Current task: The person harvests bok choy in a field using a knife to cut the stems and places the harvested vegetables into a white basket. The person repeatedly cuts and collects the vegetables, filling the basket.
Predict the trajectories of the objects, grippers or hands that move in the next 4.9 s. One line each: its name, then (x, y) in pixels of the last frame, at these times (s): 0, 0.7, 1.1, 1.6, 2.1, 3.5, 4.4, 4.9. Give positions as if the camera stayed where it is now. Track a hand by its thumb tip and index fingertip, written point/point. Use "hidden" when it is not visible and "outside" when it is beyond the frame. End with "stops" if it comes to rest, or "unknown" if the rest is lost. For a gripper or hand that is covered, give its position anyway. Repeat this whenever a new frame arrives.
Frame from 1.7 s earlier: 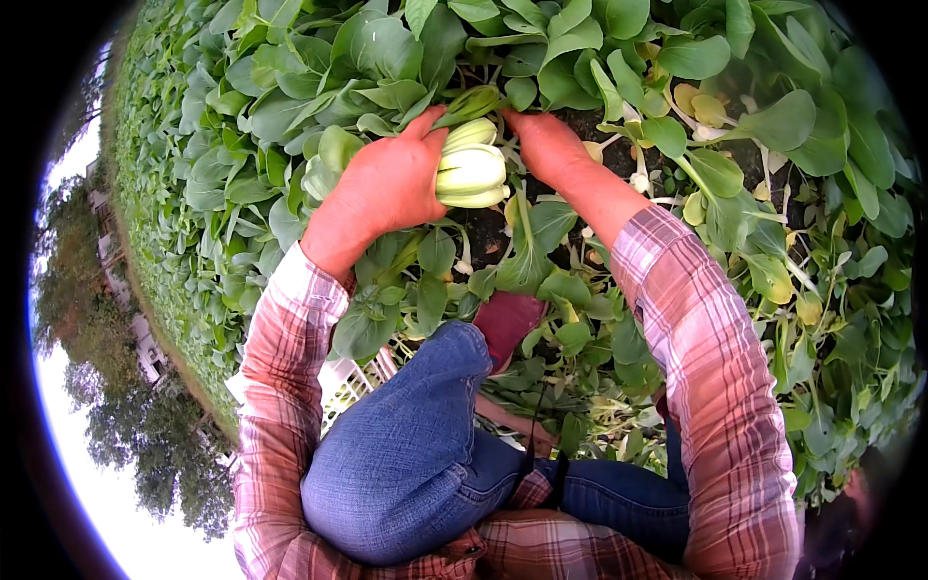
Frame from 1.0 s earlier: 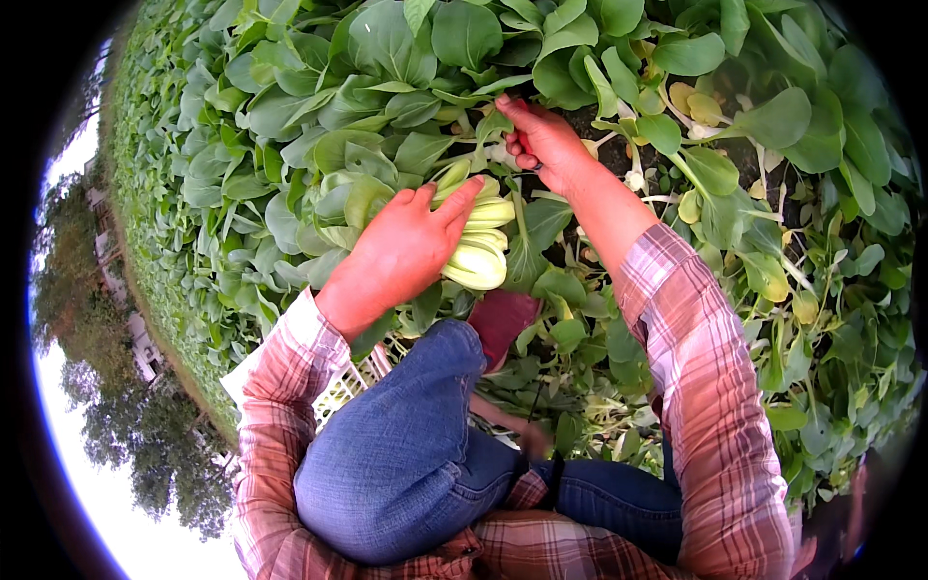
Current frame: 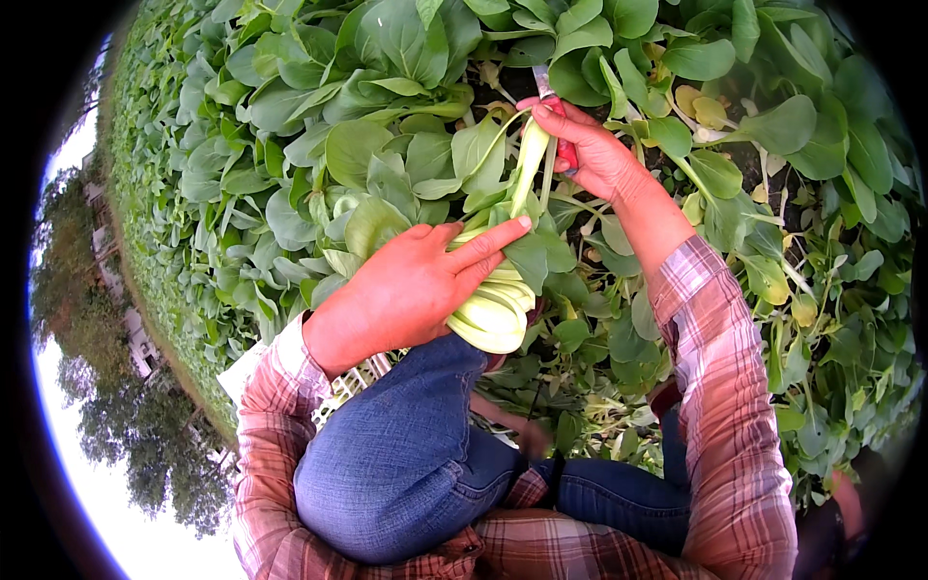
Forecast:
red-handled knife: (550, 101) (524, 125) (525, 117) (492, 112) (511, 140) (487, 130) (481, 128) (492, 152)
large bunch of bok choy: (464, 293) (428, 207) (399, 205) (407, 214) (426, 261) (366, 169) (372, 175) (380, 193)
slender bok choy head: (525, 171) (488, 237) (509, 271) (457, 229) hidden hidden hidden hidden
left hand: (444, 300)/(486, 252) (471, 243)/(430, 147) (425, 225)/(410, 162) (457, 261)/(434, 173) (401, 302)/(459, 184) (360, 191)/(372, 118) (370, 203)/(377, 131) (376, 223)/(377, 149)
right hand: (543, 104)/(522, 107) (499, 153)/(499, 161) (529, 163)/(506, 165) (462, 159)/(458, 161) (520, 161)/(521, 149) (486, 144)/(491, 145) (486, 144)/(489, 140) (500, 156)/(495, 149)

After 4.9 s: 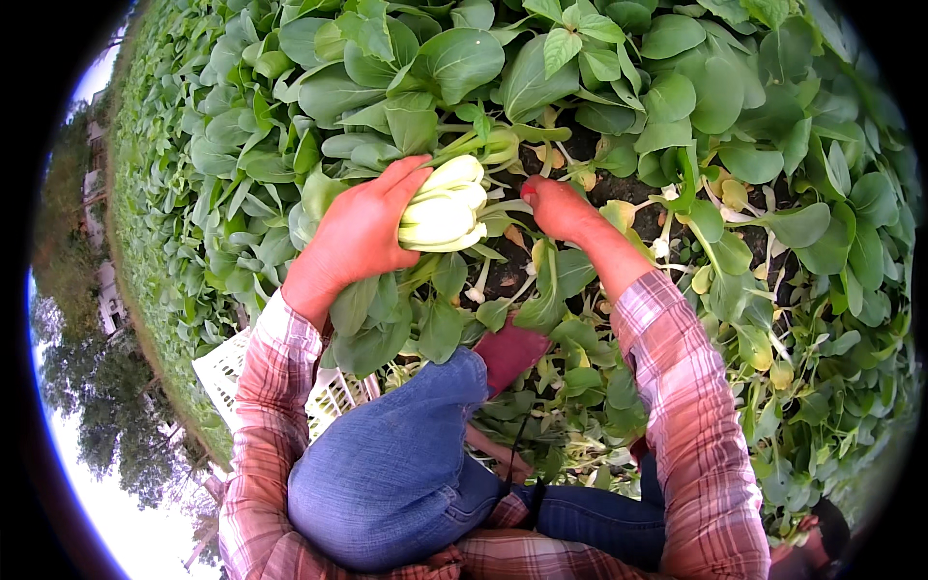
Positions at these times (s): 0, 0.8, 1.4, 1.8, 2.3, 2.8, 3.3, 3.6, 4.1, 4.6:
red-handled knife: (526, 190) (663, 134) hidden hidden hidden (165, 537) (176, 494) (174, 443) (194, 411) (195, 403)
large bunch of bok choy: (423, 215) (405, 341) (224, 479) (200, 561) outside (227, 553) (250, 545) (277, 524) (302, 467) (306, 453)
thick bok choy head: (471, 146) (503, 180) (227, 556) hidden (180, 565) (183, 528) hidden hidden hidden hidden
left hand: (412, 245)/(430, 168) (405, 334)/(412, 269) (327, 495)/(237, 435) (260, 556)/(169, 507) (261, 579)/(162, 508) (263, 558)/(189, 494) (270, 526)/(241, 503) (283, 511)/(271, 509) (293, 457)/(311, 455) (307, 440)/(307, 440)
right hand: (535, 196)/(528, 188) (606, 168)/(616, 133) (228, 556)/(121, 472) unknown

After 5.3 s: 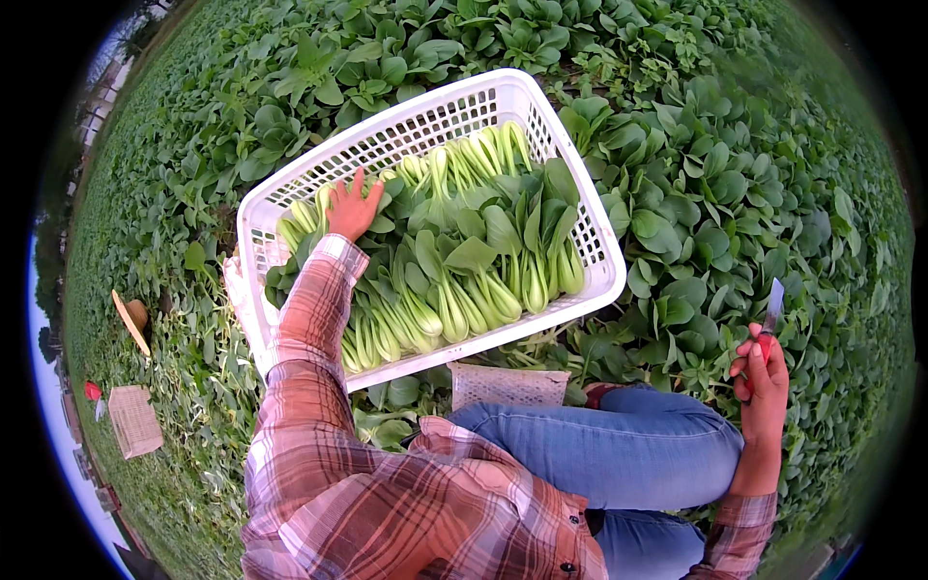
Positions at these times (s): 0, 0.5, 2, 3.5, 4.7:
red-handled knife: (768, 328) (723, 416) (683, 370) (713, 392) (675, 343)
large bunch of bok choy: (322, 225) (350, 232) hidden hidden hidden
small bunch of bok choy: hidden hidden (695, 346) (698, 386) (673, 332)
left hand: (382, 196)/(363, 180) (374, 177)/(373, 151) (683, 345)/(694, 343) (684, 400)/(695, 400) (669, 328)/(681, 322)
right hand: (758, 347)/(755, 328) (722, 426)/(719, 419) (684, 375)/(683, 370) (708, 401)/(703, 392) (676, 348)/(672, 348)

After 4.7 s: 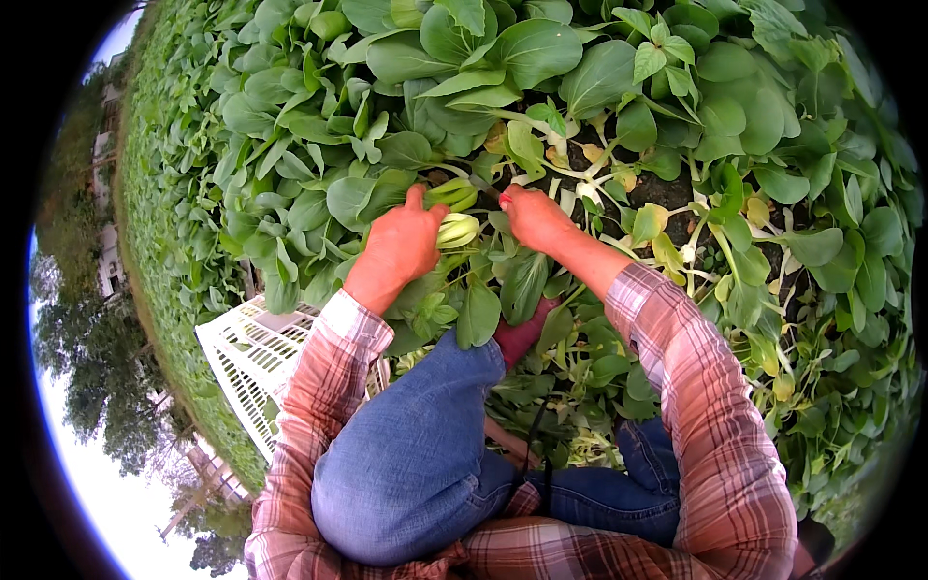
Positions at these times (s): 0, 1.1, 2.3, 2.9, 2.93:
red-handled knife: (502, 200) (489, 194) (548, 175) (509, 246) (507, 247)
small bunch of bok choy: (442, 235) (437, 241) (348, 183) (447, 295) (445, 296)
left hand: (424, 250)/(440, 209) (426, 259)/(430, 222) (377, 194)/(361, 134) (428, 317)/(461, 270) (428, 321)/(460, 275)
right hand: (507, 205)/(512, 205) (499, 210)/(497, 204) (557, 192)/(566, 184) (509, 252)/(514, 251) (512, 254)/(517, 251)

